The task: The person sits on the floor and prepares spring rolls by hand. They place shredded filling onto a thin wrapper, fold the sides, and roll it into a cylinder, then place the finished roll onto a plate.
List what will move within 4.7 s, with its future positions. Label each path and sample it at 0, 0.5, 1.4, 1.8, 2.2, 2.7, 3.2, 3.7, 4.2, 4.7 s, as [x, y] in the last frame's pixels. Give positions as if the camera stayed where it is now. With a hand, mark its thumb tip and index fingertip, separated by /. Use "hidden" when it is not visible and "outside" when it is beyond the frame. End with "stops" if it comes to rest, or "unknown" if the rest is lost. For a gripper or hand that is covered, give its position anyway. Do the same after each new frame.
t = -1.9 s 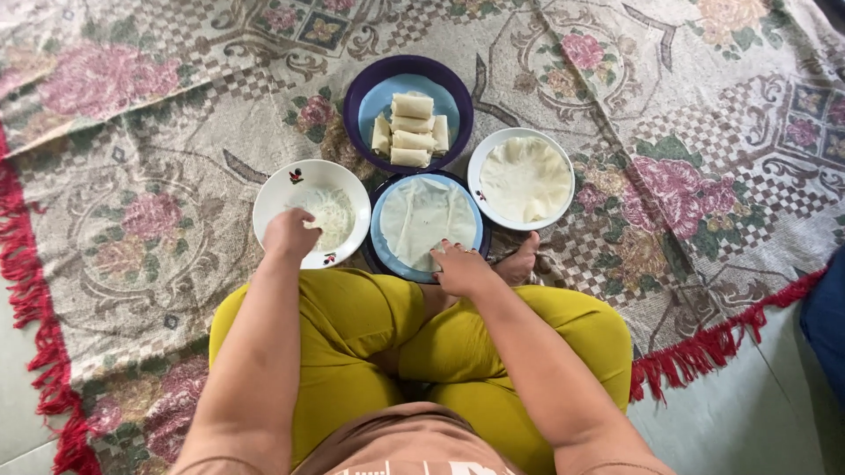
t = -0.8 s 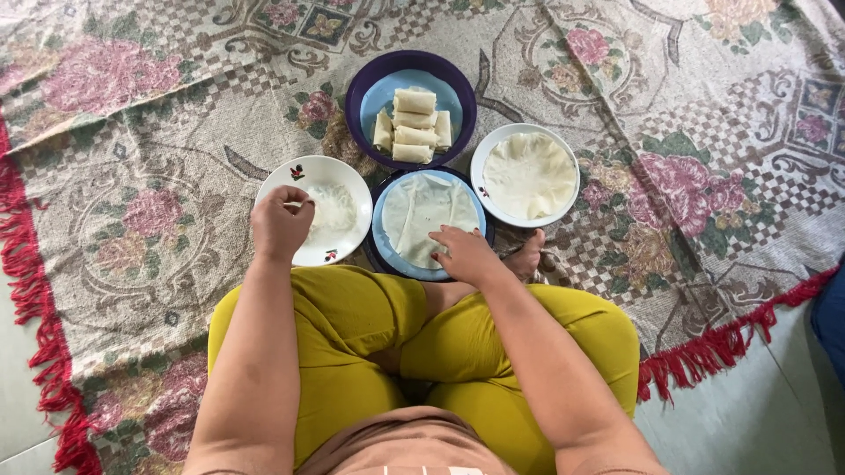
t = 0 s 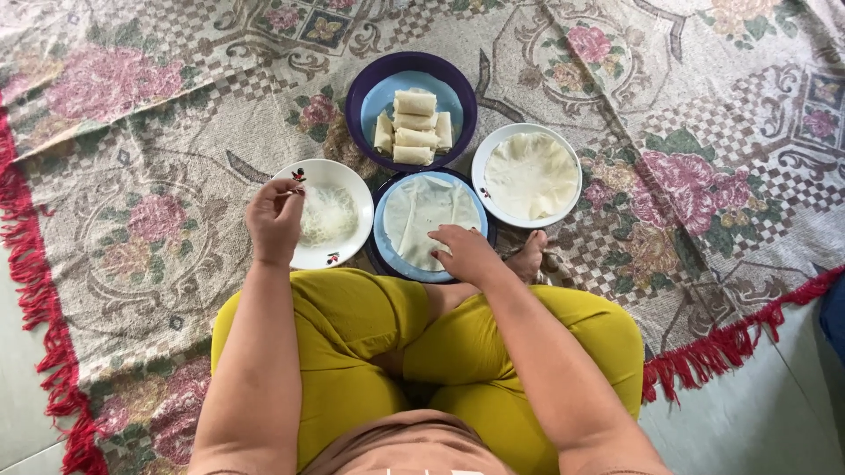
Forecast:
pinch of white shredded filling: [297, 193] [309, 196] [312, 205] [313, 208] [307, 212] [353, 212] [429, 241] hidden hidden hidden
left hand: [298, 201]/[302, 190] [307, 203]/[309, 191] [333, 232]/[325, 225] [312, 213]/[312, 207] [306, 218]/[306, 214] [352, 216]/[355, 209] [428, 243]/[432, 241] [414, 246]/[413, 244] [406, 243]/[405, 242] [419, 244]/[421, 242]
right hand: [435, 250]/[428, 234] [434, 252]/[427, 237] [433, 253]/[428, 239] [434, 252]/[428, 237] [436, 253]/[432, 238] [452, 243]/[447, 224] [464, 235]/[461, 217] [453, 241]/[448, 225] [439, 256]/[430, 242] [444, 252]/[433, 240]

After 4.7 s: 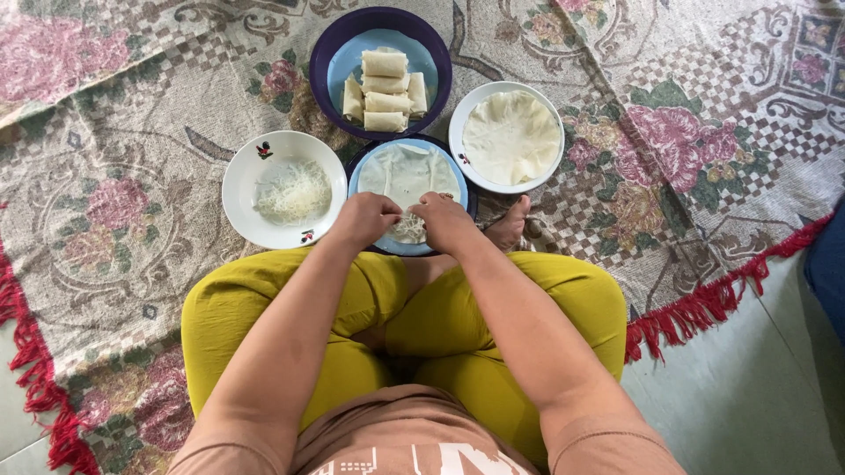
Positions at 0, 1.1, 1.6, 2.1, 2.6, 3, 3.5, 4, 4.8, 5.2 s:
left hand: [397, 218]/[399, 217] [342, 229]/[332, 221] [405, 228]/[396, 228] [398, 224]/[393, 228] [391, 224]/[395, 216] [396, 236]/[393, 218] [385, 220]/[387, 232] [401, 219]/[392, 223] [390, 229]/[388, 226] [384, 218]/[388, 218]
right hand: [423, 226]/[412, 214] [417, 227]/[410, 211] [427, 214]/[416, 200] [424, 227]/[416, 219] [411, 249]/[412, 229] [407, 237]/[408, 222] [413, 235]/[409, 220] [411, 231]/[407, 221] [406, 240]/[409, 222] [401, 235]/[402, 212]

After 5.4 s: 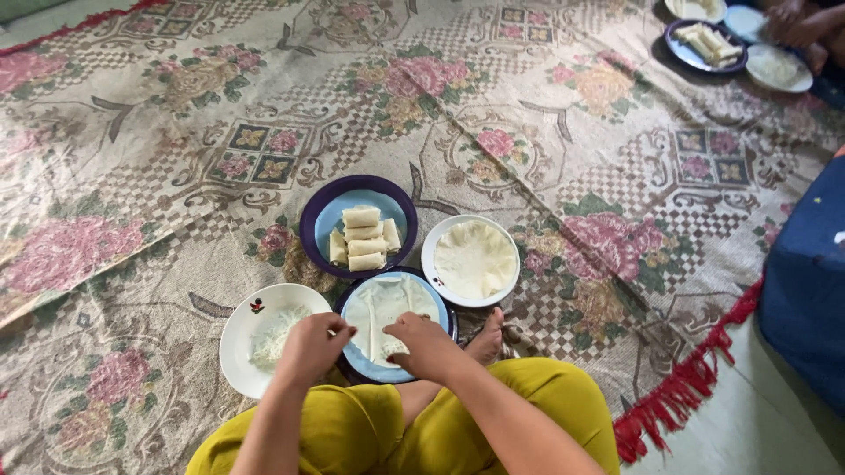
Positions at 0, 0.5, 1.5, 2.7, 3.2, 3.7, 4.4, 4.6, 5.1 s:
pinch of white shredded filling: hidden [424, 315] [409, 328] [407, 331] [407, 330] [415, 315] hidden hidden hidden
left hand: [355, 335]/[353, 337] [296, 337]/[290, 336] [289, 327]/[292, 326] [291, 327]/[291, 320] [293, 324]/[293, 320] [341, 323]/[346, 313] [384, 343]/[380, 346] [382, 347]/[380, 347] [361, 334]/[363, 330]
right hand: [390, 357]/[384, 333] [416, 322]/[417, 308] [404, 332]/[402, 323] [402, 335]/[399, 327] [403, 335]/[399, 327] [410, 317]/[409, 309] [411, 341]/[402, 332] [407, 349]/[393, 336] [401, 357]/[390, 337]

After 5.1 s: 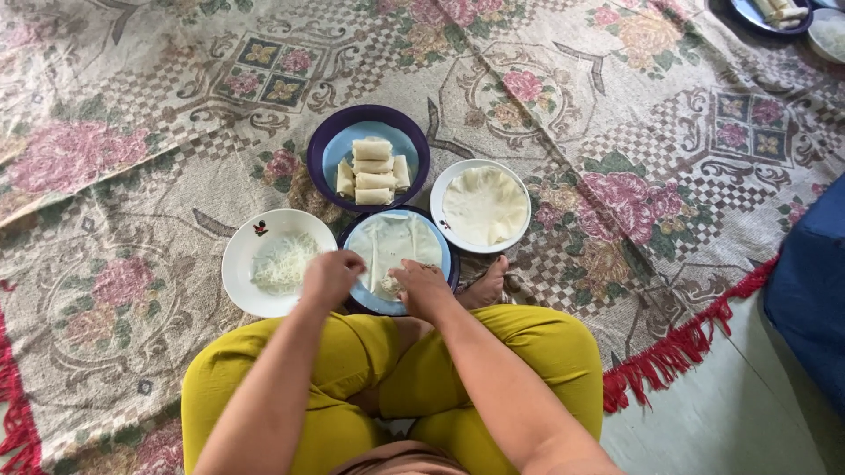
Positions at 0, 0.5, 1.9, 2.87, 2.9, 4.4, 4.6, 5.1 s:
pinch of white shredded filling: hidden hidden hidden [282, 232] [280, 231] [392, 279] hidden hidden
left hand: [362, 269]/[364, 266] [321, 284]/[320, 287] [310, 276]/[297, 267] [283, 239]/[283, 237] [282, 238]/[283, 236] [392, 282]/[388, 275] [385, 280]/[382, 272] [386, 285]/[388, 276]
right hand: [400, 296]/[390, 275] [402, 293]/[399, 265] [422, 256]/[432, 239] [418, 256]/[424, 240] [418, 256]/[424, 240] [418, 273]/[407, 268] [415, 274]/[402, 264] [408, 285]/[402, 276]

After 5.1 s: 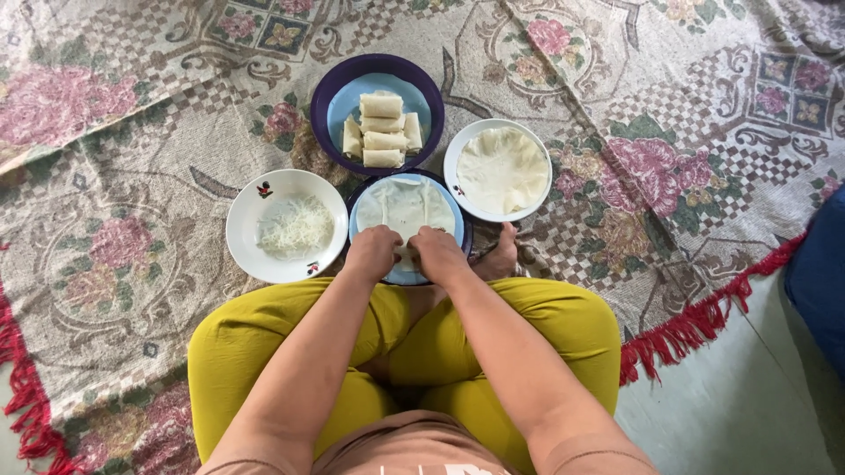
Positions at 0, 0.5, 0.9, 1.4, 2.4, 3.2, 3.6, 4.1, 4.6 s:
pinch of white shredded filling: hidden hidden hidden hidden hidden hidden [294, 203] [347, 208] [398, 251]
left hand: [394, 253]/[396, 244] [388, 256]/[392, 244] [389, 245]/[396, 234] [319, 212]/[320, 196] [337, 234]/[328, 226] [313, 215]/[315, 213] [294, 209]/[293, 206] [346, 216]/[349, 206] [397, 249]/[401, 248]
right hand: [418, 254]/[412, 245] [434, 249]/[423, 235] [432, 242]/[414, 229] [414, 267]/[412, 235] [423, 256]/[418, 230] [420, 245]/[416, 224] [414, 246]/[412, 224] [421, 233]/[420, 211] [428, 247]/[418, 228]

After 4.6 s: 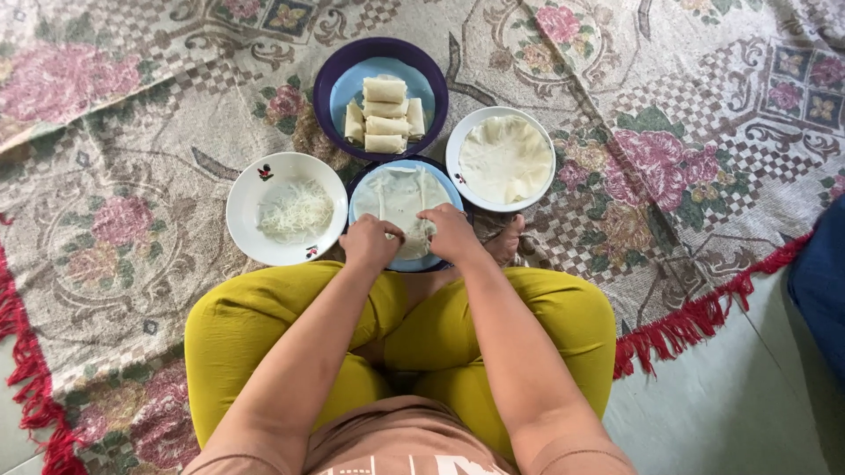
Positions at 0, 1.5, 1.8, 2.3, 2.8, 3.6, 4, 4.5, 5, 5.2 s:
pinch of white shredded filling: hidden hidden hidden hidden hidden hidden [307, 212] [280, 196] [300, 179] [356, 197]
left hand: [396, 236]/[400, 236] [298, 203]/[298, 197] [318, 216]/[317, 202] [308, 201]/[312, 197] [298, 208]/[296, 195] [273, 186]/[274, 184] [288, 225]/[300, 192] [304, 219]/[297, 219] [302, 223]/[296, 203] [298, 218]/[290, 203]
right hand: [428, 236]/[419, 216] [413, 254]/[404, 229] [405, 242]/[399, 217] [404, 238]/[402, 213] [401, 237]/[399, 215] [313, 226]/[312, 228] [307, 212]/[309, 213] [285, 194]/[277, 189] [299, 183]/[296, 175] [353, 200]/[351, 194]

